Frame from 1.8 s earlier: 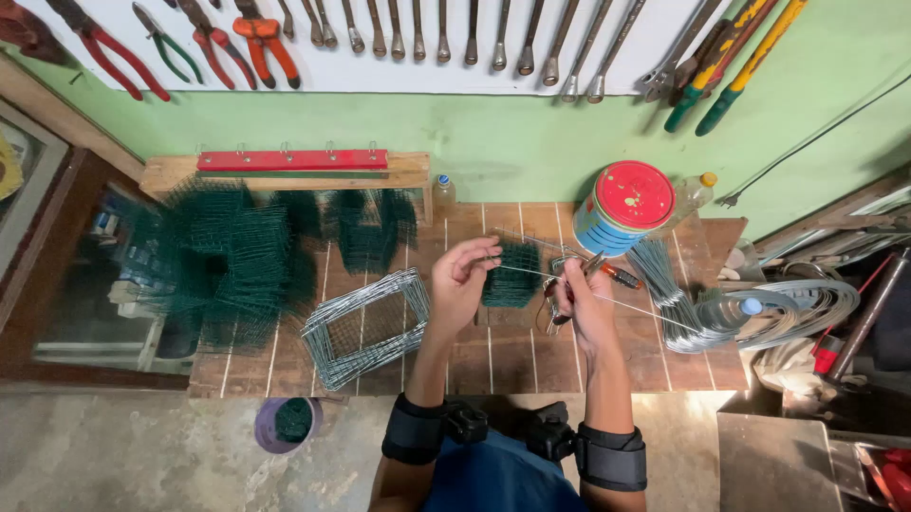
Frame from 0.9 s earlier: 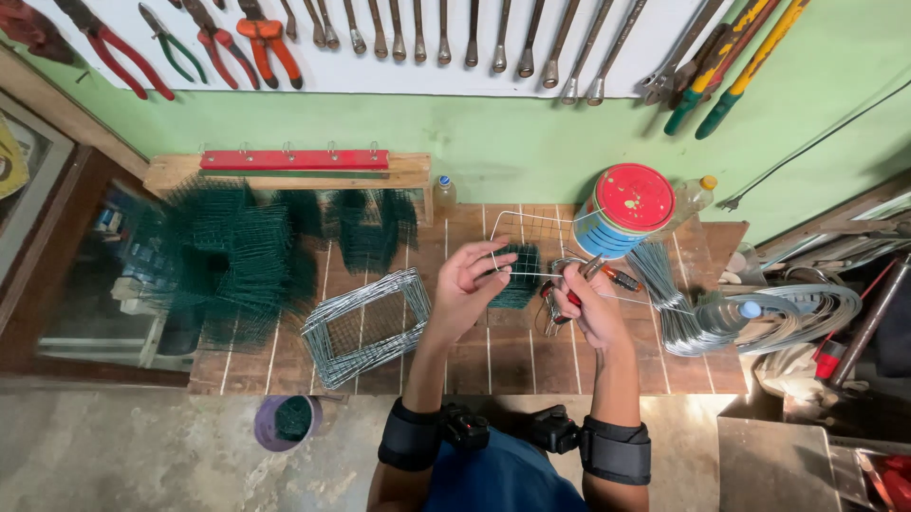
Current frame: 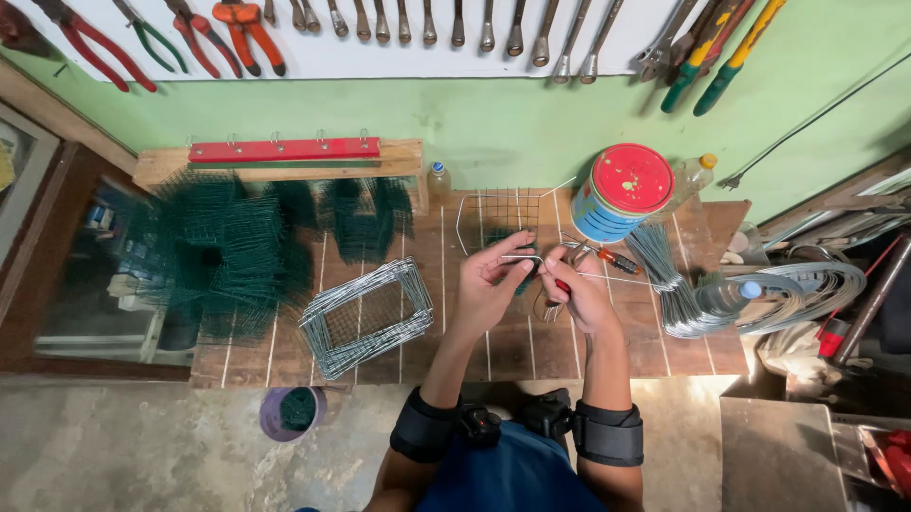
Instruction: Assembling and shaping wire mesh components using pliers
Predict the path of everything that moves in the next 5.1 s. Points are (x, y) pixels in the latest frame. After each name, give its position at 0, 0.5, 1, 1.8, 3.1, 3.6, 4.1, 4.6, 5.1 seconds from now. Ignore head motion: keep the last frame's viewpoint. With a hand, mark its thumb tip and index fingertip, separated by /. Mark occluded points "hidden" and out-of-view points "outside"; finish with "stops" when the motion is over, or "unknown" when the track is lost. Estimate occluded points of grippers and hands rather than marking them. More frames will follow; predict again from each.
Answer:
small square wire mesh panel: (508, 225) (495, 222) (495, 219) (495, 221) (475, 227) (480, 244) (480, 226) (485, 230) (472, 228)
long bent silver wire: (537, 257) (527, 256) (528, 253) (530, 250) (512, 251) (510, 256) (511, 259) (514, 259) (508, 253)
red-handled pliers: (565, 276) (565, 267) (564, 264) (558, 267) (524, 279) (519, 291) (547, 267) (545, 253) (528, 273)
left hand: (527, 264)/(526, 233) (518, 255)/(517, 229) (519, 253)/(515, 227) (525, 253)/(519, 228) (506, 257)/(494, 229) (509, 258)/(509, 239) (506, 258)/(501, 228) (504, 264)/(504, 234) (500, 255)/(492, 230)
right hand: (551, 260)/(548, 270) (535, 269)/(541, 260) (526, 263)/(530, 256) (534, 256)/(557, 243) (522, 270)/(515, 278) (530, 269)/(519, 298) (529, 268)/(535, 253) (520, 270)/(532, 252) (515, 262)/(514, 266)

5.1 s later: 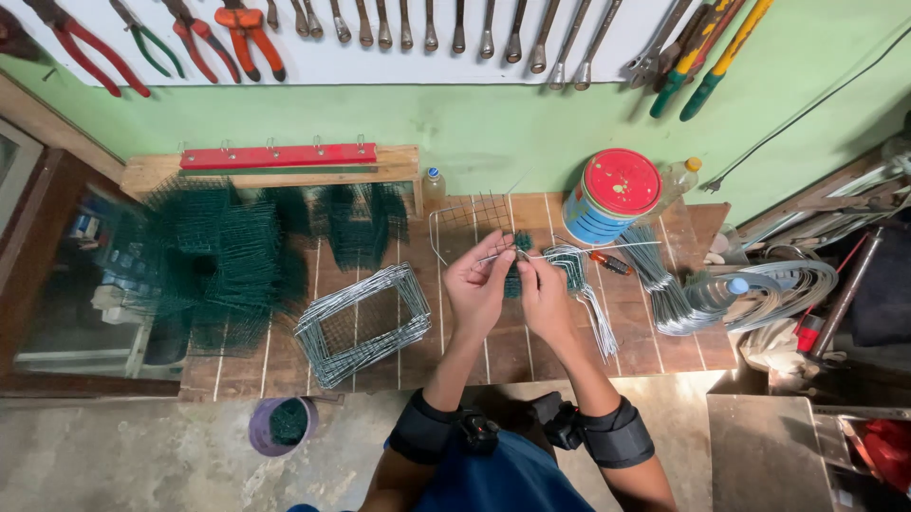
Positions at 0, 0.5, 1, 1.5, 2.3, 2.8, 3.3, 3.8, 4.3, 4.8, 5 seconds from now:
small square wire mesh panel: (480, 228) (486, 225) (501, 231) (506, 231) (512, 232) (525, 240) (516, 235) (522, 227) (522, 227) (528, 230) (533, 235)
long bent silver wire: (515, 252) (517, 254) (526, 262) (532, 265) (544, 267) (553, 271) (543, 266) (547, 257) (545, 256) (546, 246) (550, 245)
red-handled pliers: (534, 272) (553, 259) (561, 255) (565, 259) (558, 292) (568, 297) (565, 294) (553, 291) (550, 285) (543, 285) (543, 303)
left hand: (508, 254)/(499, 230) (511, 258)/(506, 228) (517, 266)/(516, 235) (525, 269)/(524, 237) (535, 278)/(528, 235) (536, 284)/(538, 243) (530, 265)/(533, 242) (539, 268)/(542, 242) (536, 264)/(538, 237) (536, 252)/(544, 232) (532, 252)/(549, 232)
right hand: (522, 261)/(520, 265) (524, 272)/(534, 249) (534, 281)/(552, 265) (538, 280)/(554, 262) (542, 285)/(549, 268) (582, 281)/(567, 275) (564, 279)/(551, 281) (552, 280)/(537, 288) (546, 270)/(540, 278) (547, 264)/(542, 290) (549, 259)/(540, 291)

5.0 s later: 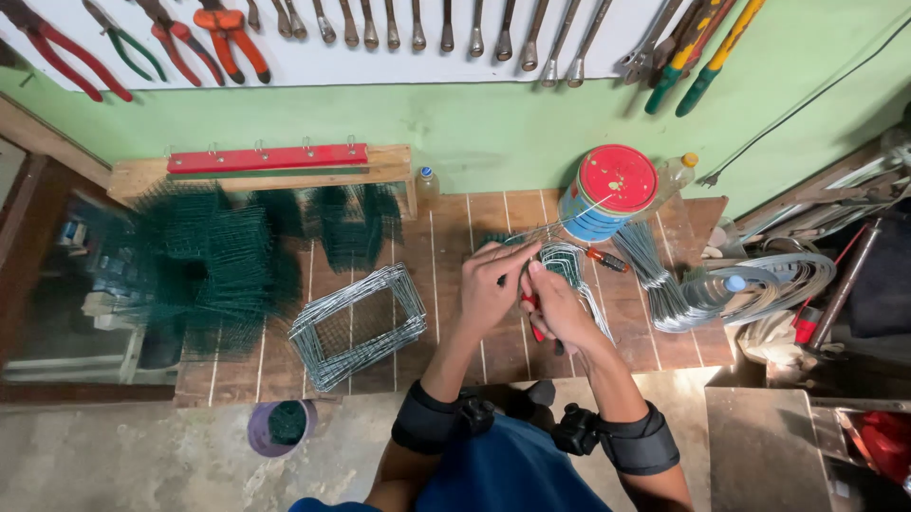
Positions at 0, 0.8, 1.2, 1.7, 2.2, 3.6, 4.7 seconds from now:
small square wire mesh panel: (521, 242) (506, 236) (504, 240) (503, 252) (504, 245) (508, 256) (514, 236)
long bent silver wire: (538, 252) (526, 265) (524, 268) (522, 262) (525, 274) (526, 283) (538, 268)
red-handled pliers: (532, 309) (545, 264) (543, 275) (528, 293) (547, 274) (546, 274) (562, 275)
left hand: (520, 259)/(536, 238) (509, 275)/(515, 243) (507, 281)/(511, 248) (504, 269)/(513, 251) (502, 278)/(509, 247) (505, 288)/(517, 259) (521, 283)/(520, 253)
right hand: (538, 264)/(530, 297) (527, 279)/(533, 272) (523, 282)/(535, 279) (517, 280)/(526, 293) (521, 290)/(536, 283) (517, 292)/(537, 279) (546, 258)/(545, 277)

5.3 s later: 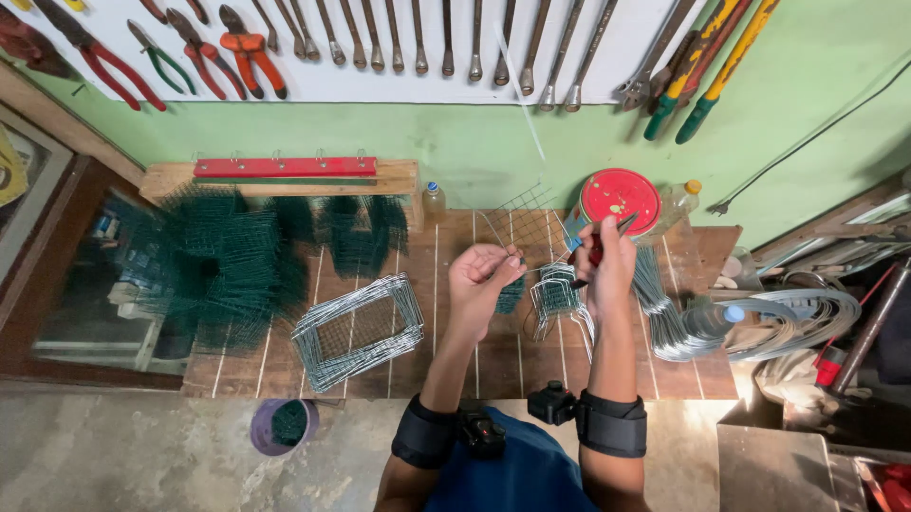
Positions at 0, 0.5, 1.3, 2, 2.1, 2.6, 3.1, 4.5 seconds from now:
small square wire mesh panel: (528, 225) (549, 231) (540, 227) (542, 230) (544, 228) (547, 230) (560, 238) (523, 239)
long bent silver wire: (548, 259) (562, 268) (564, 263) (564, 265) (565, 264) (571, 261) (584, 264) (547, 258)
red-handled pliers: (602, 242) (606, 256) (603, 280) (609, 266) (614, 267) (614, 281) (619, 282) (554, 288)
left hand: (513, 261)/(508, 253) (547, 271)/(530, 263) (550, 265)/(533, 231) (550, 267)/(539, 241) (554, 267)/(543, 240) (561, 267)/(550, 243) (579, 271)/(573, 248) (545, 262)/(527, 247)
right hand: (614, 218)/(587, 235) (597, 232)/(585, 251) (583, 276)/(575, 260) (562, 274)/(574, 266) (567, 271)/(580, 265) (580, 265)/(607, 252) (594, 265)/(599, 272) (563, 273)/(555, 300)

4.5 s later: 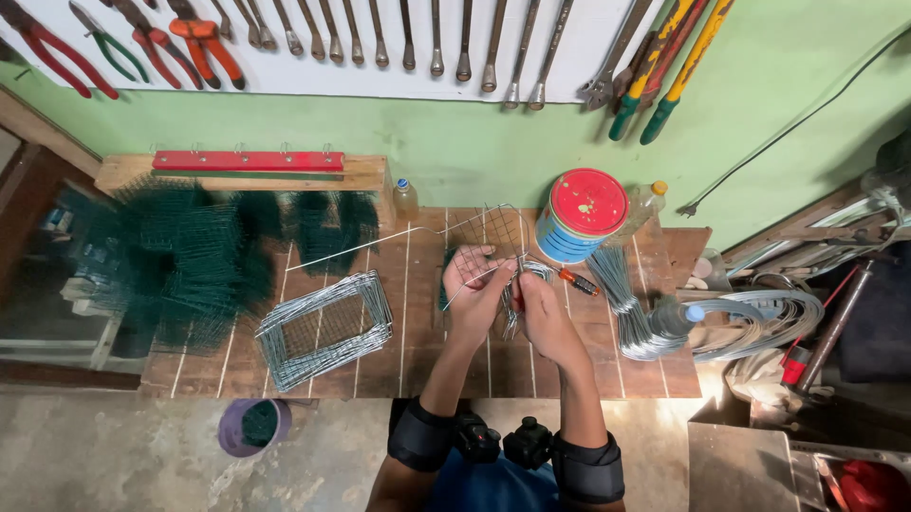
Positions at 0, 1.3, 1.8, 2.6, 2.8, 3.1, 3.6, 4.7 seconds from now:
small square wire mesh panel: (487, 242) (483, 261) (483, 241) (482, 229) (480, 229) (481, 240) (482, 239) (476, 256)
red-handled pliers: (518, 292) (525, 288) (543, 276) (534, 272) (529, 274) (524, 281) (535, 281) (524, 286)
left hand: (509, 265)/(491, 250) (512, 266)/(497, 256) (508, 273)/(489, 230) (503, 260)/(489, 228) (502, 260)/(485, 230) (501, 262)/(490, 241) (506, 269)/(496, 249) (500, 276)/(491, 267)
right hand: (526, 277)/(519, 303) (526, 277)/(524, 304) (526, 279)/(534, 266) (519, 266)/(524, 268) (515, 267)/(517, 274) (515, 271)/(515, 289) (518, 275)/(521, 274) (512, 277)/(519, 283)

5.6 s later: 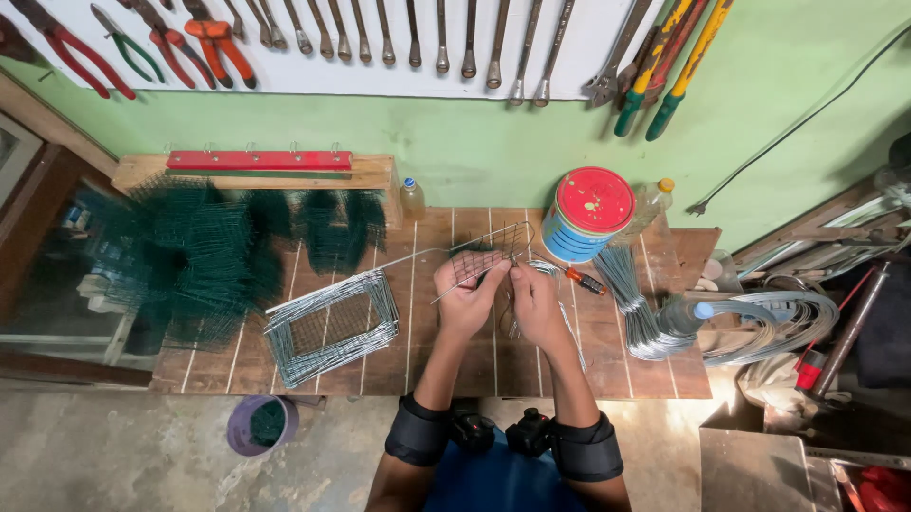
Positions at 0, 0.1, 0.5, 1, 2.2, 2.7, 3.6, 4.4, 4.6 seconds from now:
small square wire mesh panel: (487, 255) (485, 249) (483, 226) (499, 237) (491, 230) (502, 237) (520, 232) stops
long bent silver wire: (511, 259) (509, 257) (506, 258) (514, 264) (512, 264) (519, 268) (537, 269) stops
red-handled pliers: (524, 282) (522, 282) (536, 269) (548, 266) (536, 278) (547, 272) (564, 275) stops
left hand: (502, 265)/(496, 256) (500, 263)/(493, 255) (499, 259)/(477, 221) (504, 265)/(473, 225) (501, 262)/(469, 222) (508, 271)/(505, 243) (504, 277)/(494, 267) (491, 272)/(489, 274) (495, 269)/(502, 253)
right hand: (516, 269)/(515, 288) (514, 269)/(515, 288) (512, 272)/(526, 256) (519, 279)/(533, 260) (518, 273)/(525, 268) (528, 262)/(527, 269) (546, 258)/(546, 280) (553, 255)/(552, 274) (543, 256)/(553, 274)

